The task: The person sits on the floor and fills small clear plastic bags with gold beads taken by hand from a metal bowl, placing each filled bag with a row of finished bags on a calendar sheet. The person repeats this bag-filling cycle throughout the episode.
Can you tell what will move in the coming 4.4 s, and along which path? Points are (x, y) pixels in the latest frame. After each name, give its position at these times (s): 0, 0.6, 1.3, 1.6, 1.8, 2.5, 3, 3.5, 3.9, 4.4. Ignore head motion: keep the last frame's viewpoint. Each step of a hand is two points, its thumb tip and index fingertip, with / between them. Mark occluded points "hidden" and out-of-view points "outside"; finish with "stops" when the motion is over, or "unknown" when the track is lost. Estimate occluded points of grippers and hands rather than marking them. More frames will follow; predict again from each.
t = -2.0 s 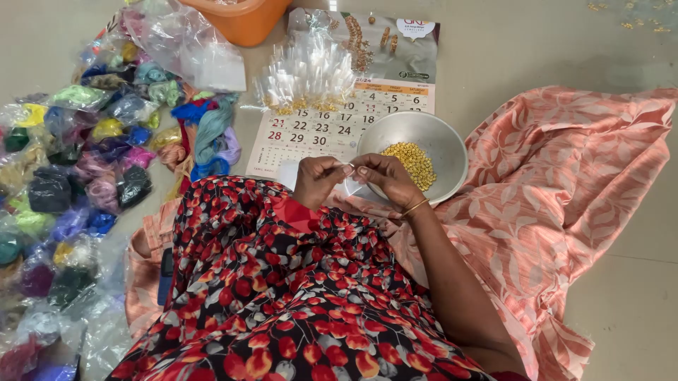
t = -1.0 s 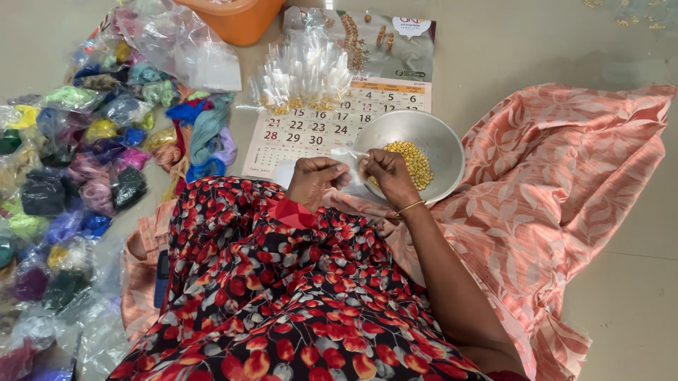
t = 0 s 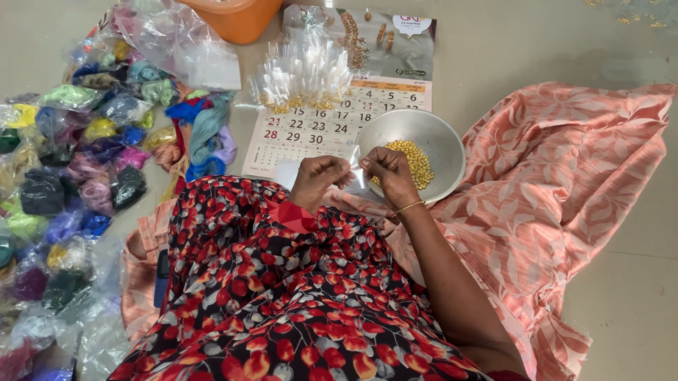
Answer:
small clear plastic bag: (357, 171) (353, 168) (348, 162) (351, 178) (348, 173) (351, 162) (354, 157) (347, 164) stops
left hand: (344, 166)/(350, 168) (345, 169)/(344, 170) (336, 162)/(344, 168) (347, 170)/(352, 170) (345, 165)/(346, 167) (349, 158)/(334, 181) (344, 163)/(350, 167) (345, 157)/(327, 177) (344, 161)/(343, 169) (342, 161)/(346, 162)
right hand: (363, 162)/(367, 170) (359, 167)/(354, 160) (359, 163)/(361, 175) (358, 168)/(367, 184) (358, 162)/(351, 167) (355, 163)/(353, 150) (364, 160)/(366, 146) (352, 175)/(350, 152) (354, 167)/(358, 166) (351, 170)/(355, 168)

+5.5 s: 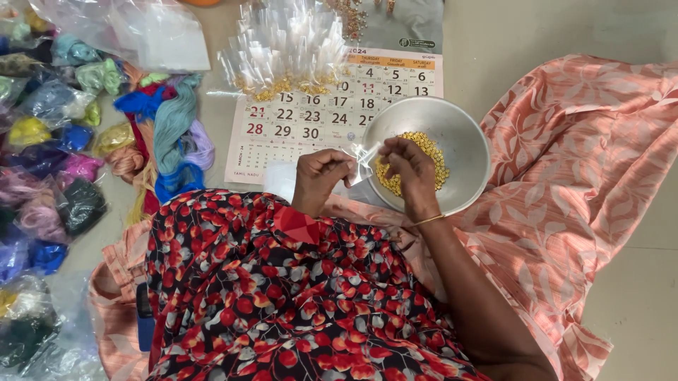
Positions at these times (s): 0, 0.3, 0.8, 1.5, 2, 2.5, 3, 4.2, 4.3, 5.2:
small clear plastic bag: (361, 163) (358, 167) (351, 175) (361, 171) (362, 175) (389, 171) (408, 166) (416, 178) (413, 182) (398, 194)
left hand: (352, 164)/(355, 164) (357, 168)/(351, 141) (339, 163)/(339, 154) (358, 178)/(359, 173) (347, 169)/(356, 165) (376, 170)/(378, 169) (389, 163)/(394, 162) (414, 166)/(399, 176) (419, 173)/(405, 178) (380, 195)/(378, 199)
right hand: (393, 157)/(387, 145) (377, 164)/(373, 167) (373, 163)/(382, 142) (374, 174)/(370, 167) (390, 182)/(383, 153) (403, 166)/(403, 170) (429, 163)/(426, 161) (434, 189)/(431, 173) (426, 186)/(423, 177) (403, 203)/(400, 183)

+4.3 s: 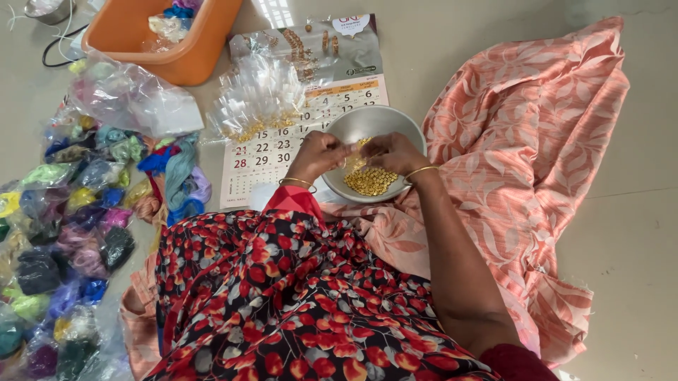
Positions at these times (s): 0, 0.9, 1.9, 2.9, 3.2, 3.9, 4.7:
small clear plastic bag: (355, 160) (336, 171) (264, 98) hidden hidden hidden hidden
left hand: (355, 149)/(345, 158) (324, 177)/(322, 181) (169, 141)/(171, 141) (255, 142)/(252, 149) (329, 188)/(327, 170) (316, 179)/(312, 176) (338, 195)/(327, 181)
right hand: (370, 162)/(366, 155) (342, 178)/(333, 160) (277, 106)/(275, 108) (328, 240)/(318, 235) (333, 225)/(330, 221) (335, 232)/(351, 233) (338, 234)/(357, 235)

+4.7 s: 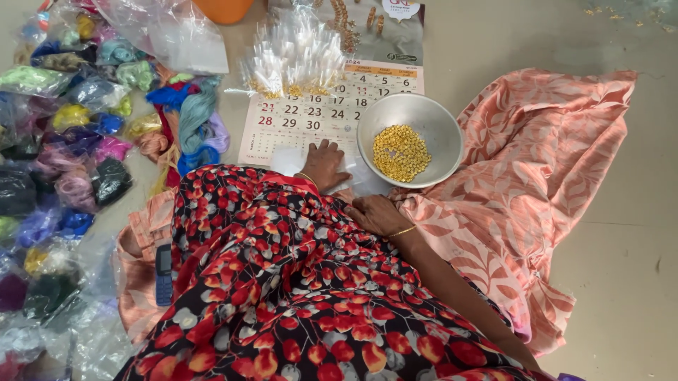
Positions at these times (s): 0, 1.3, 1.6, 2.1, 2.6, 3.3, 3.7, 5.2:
small clear plastic bag: (341, 176) (351, 174) (349, 172) (338, 185) (343, 184) (354, 176) (326, 158) (350, 177)
left hand: (347, 176)/(339, 160) (347, 166)/(346, 182) (331, 173)/(338, 172) (334, 176)/(331, 182) (347, 178)/(337, 187) (342, 182)/(349, 175) (316, 170)/(323, 162) (315, 158)/(323, 149)
right hand: (347, 209)/(361, 215) (357, 179)/(354, 184) (360, 172)/(360, 180) (351, 179)/(354, 162) (343, 191)/(340, 179) (359, 177)/(365, 181) (376, 157)/(384, 144) (398, 150)/(398, 154)

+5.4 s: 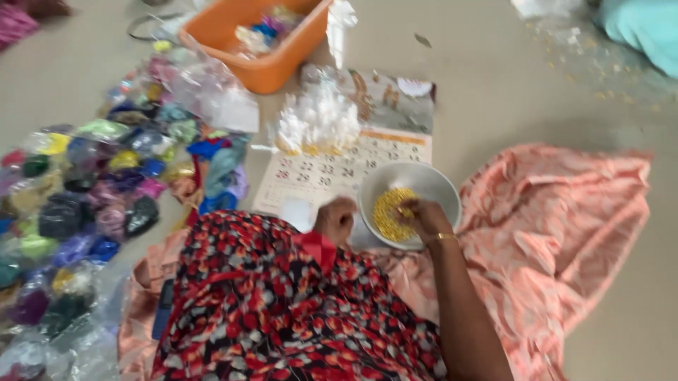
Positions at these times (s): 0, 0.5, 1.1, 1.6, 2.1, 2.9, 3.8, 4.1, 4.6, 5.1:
small clear plastic bag: (355, 220) (401, 207) (406, 208) (405, 204) (395, 203) (350, 218) (331, 148) hidden hidden hidden
left hand: (347, 218)/(354, 212) (388, 210)/(393, 206) (399, 216)/(399, 209) (401, 217)/(399, 208) (392, 200)/(395, 194) (343, 209)/(341, 211) (239, 152)/(246, 155) (267, 154)/(272, 158) (357, 254)/(352, 235) (346, 232)/(349, 230)
right hand: (413, 204)/(405, 203) (420, 203)/(423, 190) (418, 205)/(420, 195) (416, 203)/(415, 194) (403, 216)/(402, 208) (363, 218)/(361, 218) (332, 161)/(333, 153) (337, 253)/(334, 245) (382, 269)/(383, 263) (371, 272)/(371, 266)

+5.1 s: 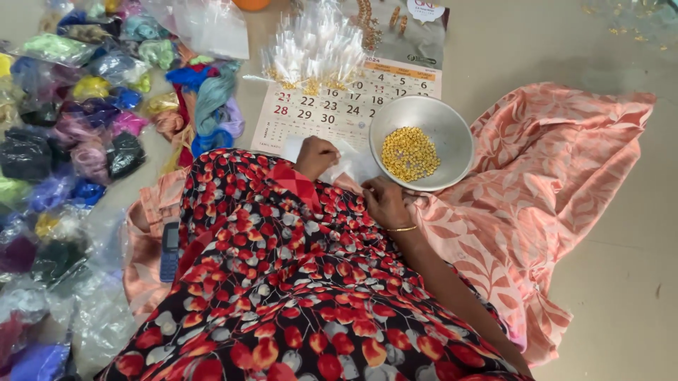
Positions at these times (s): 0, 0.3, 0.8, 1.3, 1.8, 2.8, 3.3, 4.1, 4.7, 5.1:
small clear plastic bag: (341, 162) (346, 166) (337, 162) (347, 174) (352, 179) (350, 179) (347, 185) (350, 180) stops
left hand: (336, 156)/(339, 154) (335, 160)/(336, 157) (336, 161)/(329, 165) (338, 167)/(335, 155) (339, 167)/(343, 171) (344, 166)/(327, 182) (341, 175)/(345, 176) (342, 166)/(341, 183) (345, 173)/(346, 176) (344, 169)/(335, 183)
right hand: (364, 192)/(364, 186) (366, 181)/(364, 168) (359, 186)/(359, 184) (357, 182)/(351, 178) (360, 174)/(362, 189) (359, 178)/(357, 182) (355, 182)/(356, 192) (362, 174)/(362, 185) (359, 176)/(358, 182) (358, 178)/(355, 179)

